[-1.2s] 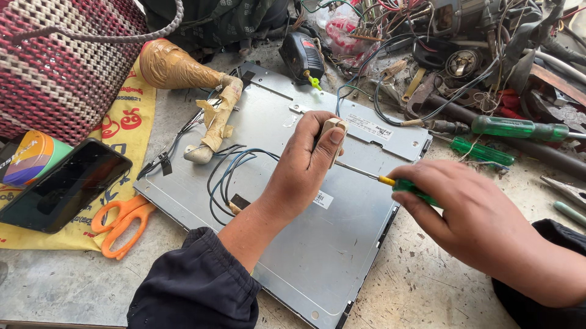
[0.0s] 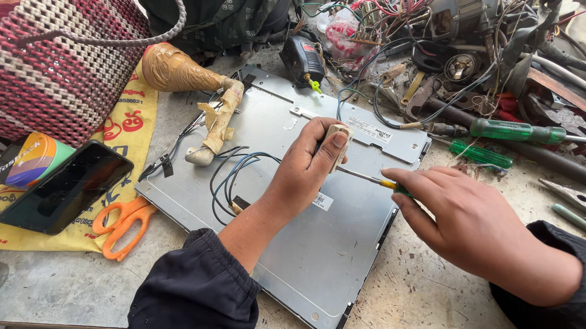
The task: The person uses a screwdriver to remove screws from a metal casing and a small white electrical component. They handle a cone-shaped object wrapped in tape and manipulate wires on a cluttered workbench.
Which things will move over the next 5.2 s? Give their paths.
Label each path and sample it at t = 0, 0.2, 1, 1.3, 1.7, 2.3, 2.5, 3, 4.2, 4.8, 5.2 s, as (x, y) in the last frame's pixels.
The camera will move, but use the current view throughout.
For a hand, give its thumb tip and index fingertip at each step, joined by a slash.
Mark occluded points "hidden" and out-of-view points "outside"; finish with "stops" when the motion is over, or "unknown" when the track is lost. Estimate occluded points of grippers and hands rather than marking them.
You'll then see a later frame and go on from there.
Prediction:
green-handled screwdriver with yellow collar: (388, 184) (387, 182) (402, 168) (425, 139) (412, 155) (398, 184) (415, 164) (498, 108) (423, 166) (424, 145) (404, 175)
small white electrical component with wires: (337, 146) (335, 146) (338, 145) (343, 174) (316, 169) (335, 172) (334, 171) (337, 168) (381, 179) (362, 157) (337, 133)
white rectangular plastic cover: hidden hidden hidden hidden (349, 194) (367, 184) (382, 165) (476, 152) hidden hidden (478, 162)
left hand: (341, 136)/(347, 135) (341, 135)/(346, 135) (340, 133)/(345, 132) (363, 180)/(354, 161) (337, 174)/(335, 159) (337, 167)/(339, 153) (347, 180)/(350, 160) (338, 185)/(339, 142) (374, 194)/(368, 172) (346, 154)/(365, 151) (327, 129)/(349, 126)
right hand: (397, 202)/(388, 172) (401, 205)/(387, 173) (415, 187)/(400, 162) (439, 166)/(430, 137) (415, 175)/(424, 158) (380, 197)/(379, 175) (399, 181)/(404, 158) (473, 142)/(479, 125) (400, 188)/(391, 167) (413, 179)/(403, 146) (405, 196)/(390, 157)

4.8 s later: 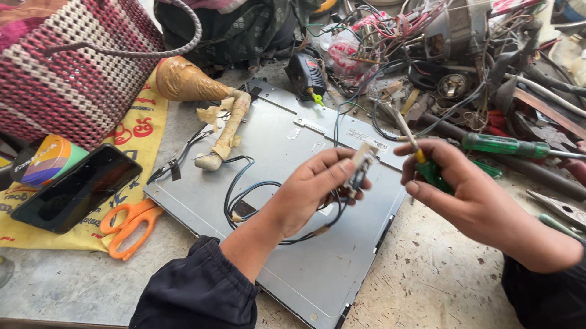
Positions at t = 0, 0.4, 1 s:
green-handled screwdriver with yellow collar: (420, 157) (401, 185) (405, 185)
small white electrical component with wires: (361, 166) (337, 144) (345, 149)
left hand: (346, 163)/(363, 162) (328, 139)/(349, 137) (340, 149)/(351, 144)
right hand: (410, 189)/(400, 157) (402, 206)/(388, 168) (408, 204)/(389, 171)

